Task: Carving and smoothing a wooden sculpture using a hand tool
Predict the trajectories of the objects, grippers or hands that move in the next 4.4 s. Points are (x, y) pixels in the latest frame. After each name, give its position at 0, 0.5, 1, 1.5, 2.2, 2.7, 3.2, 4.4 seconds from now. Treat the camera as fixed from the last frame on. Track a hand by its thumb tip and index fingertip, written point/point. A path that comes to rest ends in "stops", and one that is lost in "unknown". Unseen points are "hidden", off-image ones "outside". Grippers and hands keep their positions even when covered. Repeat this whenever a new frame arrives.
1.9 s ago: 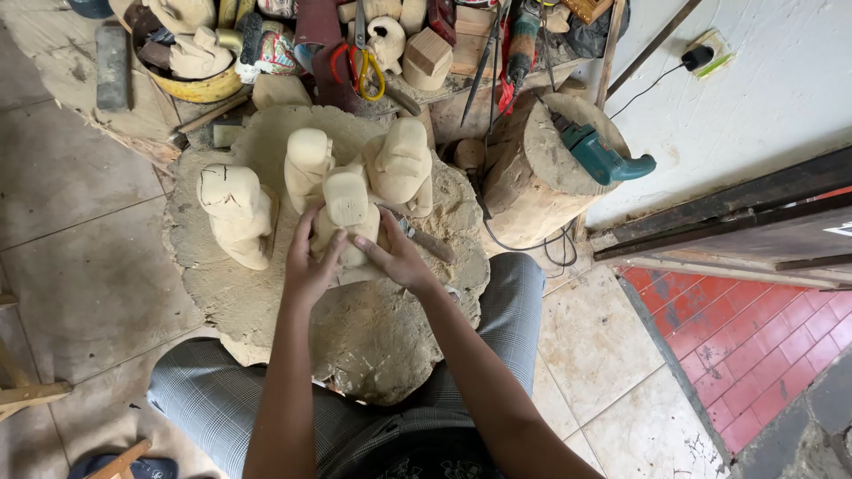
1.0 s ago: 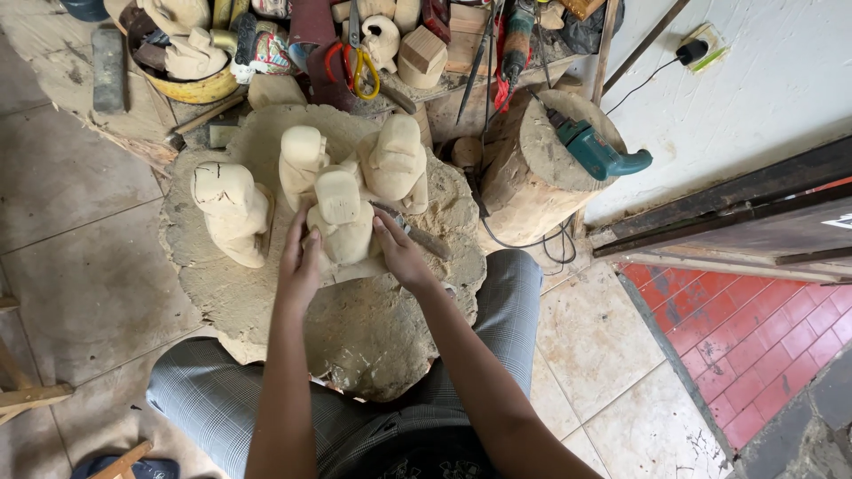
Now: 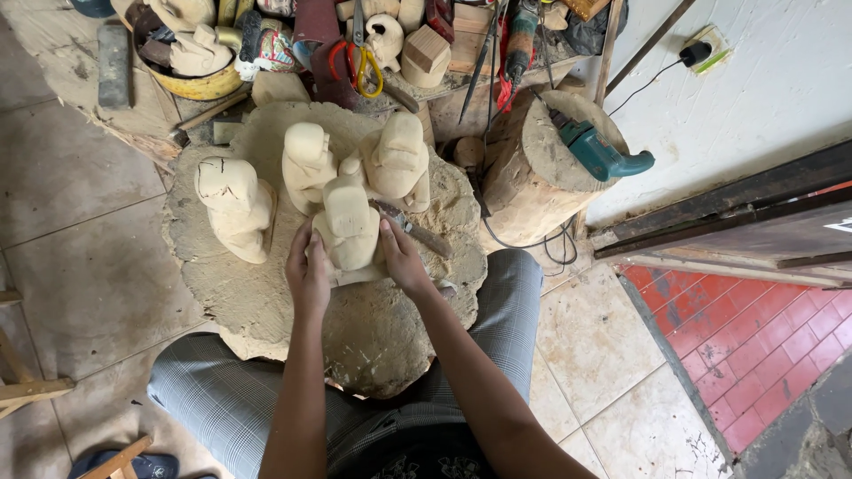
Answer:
pale wooden figure sculpture with a blocky head: (349, 225) (354, 252) (359, 252) (353, 257) (334, 231) (359, 228) (354, 231) (343, 230)
small dark brown piece of sandpaper: hidden hidden hidden hidden (404, 242) (388, 240) (397, 224) (369, 213)
left hand: (315, 234)/(315, 214) (307, 244)/(331, 252) (317, 238)/(344, 227) (389, 224)/(398, 214) (308, 169)/(334, 185) (375, 215)/(375, 176) (360, 229)/(358, 182) (340, 210)/(347, 206)
right hand: (378, 219)/(368, 210) (383, 227)/(375, 222) (378, 224)/(371, 221) (401, 258)/(406, 241) (412, 244)/(426, 238) (381, 255)/(379, 245) (403, 236)/(396, 231) (373, 221)/(363, 217)

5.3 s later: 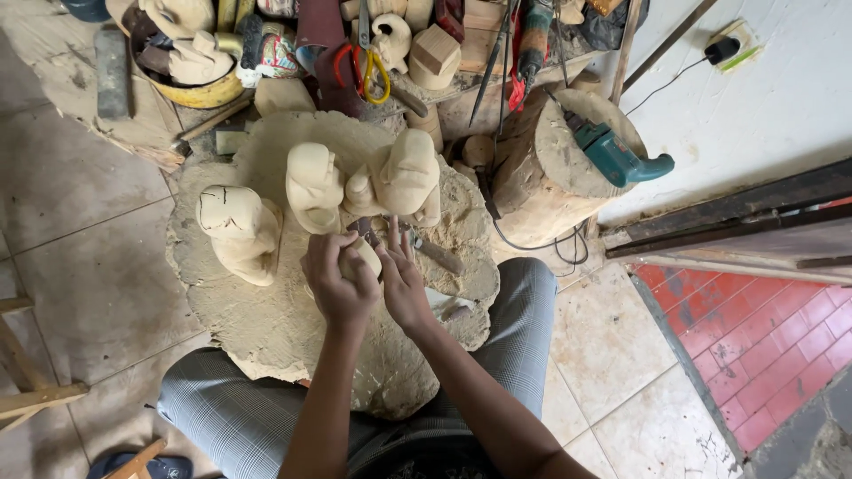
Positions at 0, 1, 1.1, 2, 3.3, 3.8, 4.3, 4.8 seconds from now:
small dark brown piece of sandpaper: (366, 230) (379, 246) (377, 236) (362, 230) (360, 229) (380, 246) (386, 264) (409, 231)
right hand: (381, 251)/(365, 238) (388, 270)/(376, 266) (385, 259)/(372, 243) (376, 246)/(363, 243) (375, 247)/(356, 249) (388, 271)/(366, 270) (398, 284)/(380, 291) (422, 247)/(410, 236)

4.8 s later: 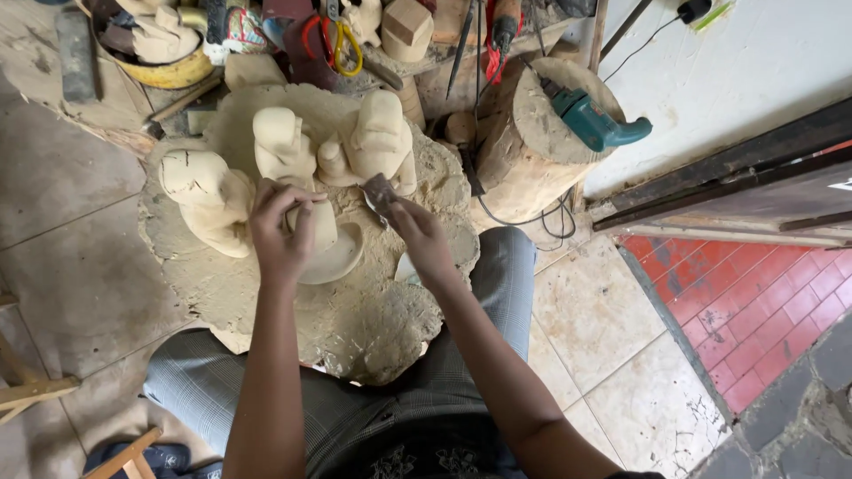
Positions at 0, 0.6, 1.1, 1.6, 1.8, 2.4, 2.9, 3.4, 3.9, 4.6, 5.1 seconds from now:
small dark brown piece of sandpaper: (379, 194) (333, 212) (341, 222) (348, 228) (328, 208) (350, 229) (345, 226) (333, 212) (334, 208) (334, 211) (330, 202)
left hand: (307, 199)/(318, 196) (321, 226)/(323, 210) (319, 220)/(320, 208) (324, 226)/(320, 209) (325, 227)/(320, 207) (325, 224)/(321, 206) (325, 229)/(321, 212) (326, 227)/(322, 210) stops
right hand: (393, 208)/(382, 200) (339, 227)/(327, 216) (339, 236)/(335, 258) (349, 233)/(339, 258) (337, 216)/(328, 220) (355, 239)/(343, 235) (348, 226)/(342, 248) (341, 219)/(326, 237) (343, 216)/(329, 242) (343, 219)/(332, 218) (347, 213)/(333, 230)

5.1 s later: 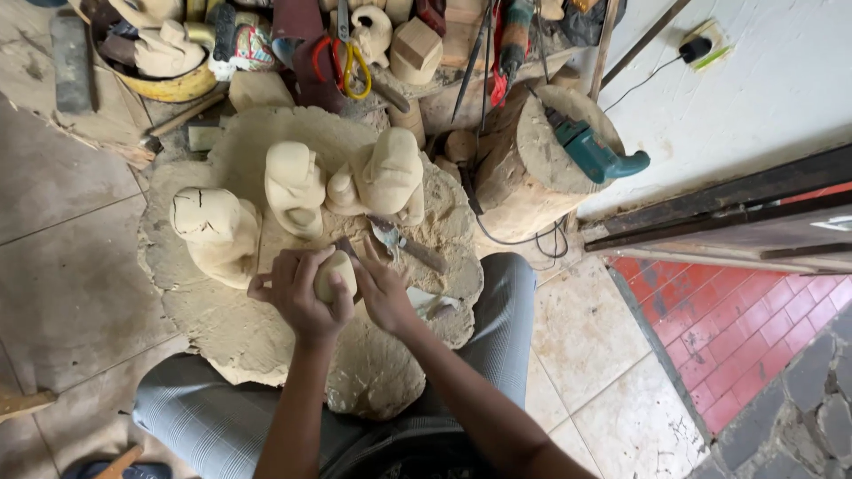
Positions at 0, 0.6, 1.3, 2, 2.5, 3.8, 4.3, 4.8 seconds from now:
small dark brown piece of sandpaper: (346, 249) (363, 281) (355, 256) (361, 264) (356, 260) (417, 256) hidden hidden
left hand: (339, 271)/(336, 252) (341, 273)/(339, 256) (341, 272)/(338, 254) (342, 268)/(338, 251) (341, 273)/(337, 255) (312, 268)/(322, 257) (263, 296)/(291, 258) (252, 323)/(233, 239)
right hand: (364, 262)/(347, 275) (372, 280)/(359, 269) (360, 265)/(345, 291) (369, 271)/(355, 289) (365, 269)/(356, 296) (432, 268)/(424, 260) (410, 247)/(378, 241) (397, 303)/(400, 247)

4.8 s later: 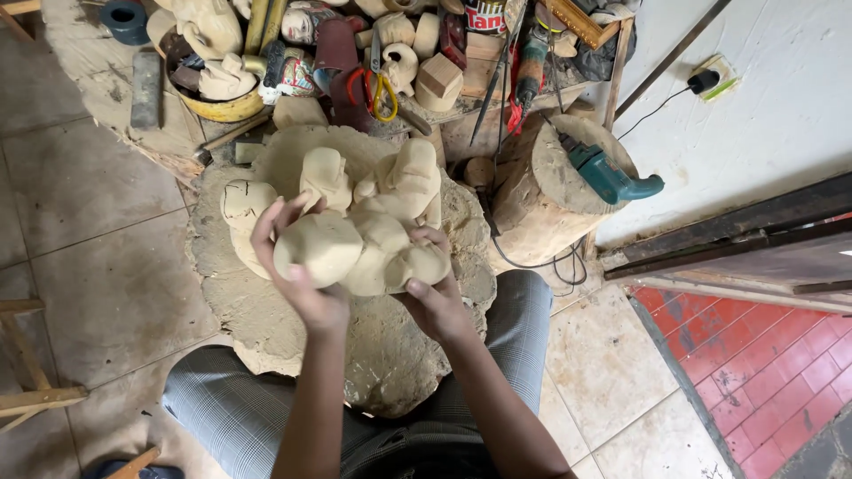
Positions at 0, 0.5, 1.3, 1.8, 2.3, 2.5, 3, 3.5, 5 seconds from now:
pale wooden figure sculpture with a blocky head: (362, 251) (391, 238) (391, 230) (399, 250) (395, 259) (391, 259) (393, 262) (383, 266) (371, 264)
left hand: (287, 270)/(276, 206) (394, 266)/(384, 244) (418, 248)/(378, 225) (418, 270)/(378, 228) (390, 253)/(389, 222) (381, 254)/(385, 216) (388, 268)/(377, 226) (344, 263)/(365, 263) (334, 268)/(353, 261)
right hand: (412, 282)/(416, 235) (415, 317)/(455, 254) (410, 280)/(450, 232) (439, 238)/(404, 219) (419, 234)/(399, 223) (406, 236)/(386, 223) (414, 243)/(387, 223) (414, 247)/(395, 243) (409, 254)/(391, 249)

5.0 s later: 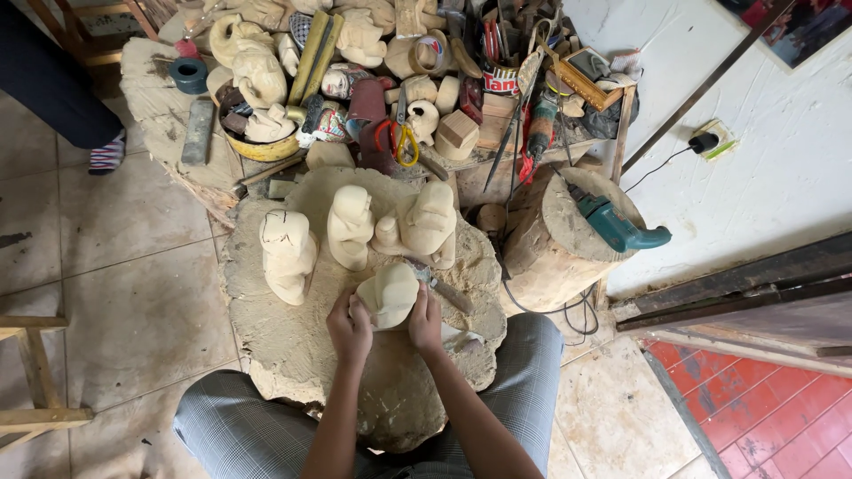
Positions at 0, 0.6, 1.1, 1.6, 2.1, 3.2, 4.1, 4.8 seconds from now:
pale wooden figure sculpture with a blocky head: (387, 295) (387, 295) (387, 297) (388, 297) (388, 293) (388, 294) (396, 275) (398, 277)
left hand: (352, 296)/(370, 292) (355, 301)/(371, 289) (358, 305)/(368, 286) (362, 309)/(367, 286) (354, 300)/(365, 284) (352, 297)/(365, 290) (366, 271)/(373, 257) (398, 271)/(390, 249)
right hand: (423, 287)/(406, 282) (422, 285)/(408, 280) (423, 286)/(408, 280) (424, 287)/(411, 281) (423, 284)/(408, 279) (422, 285)/(410, 278) (418, 252)/(406, 238) (408, 267)/(405, 238)

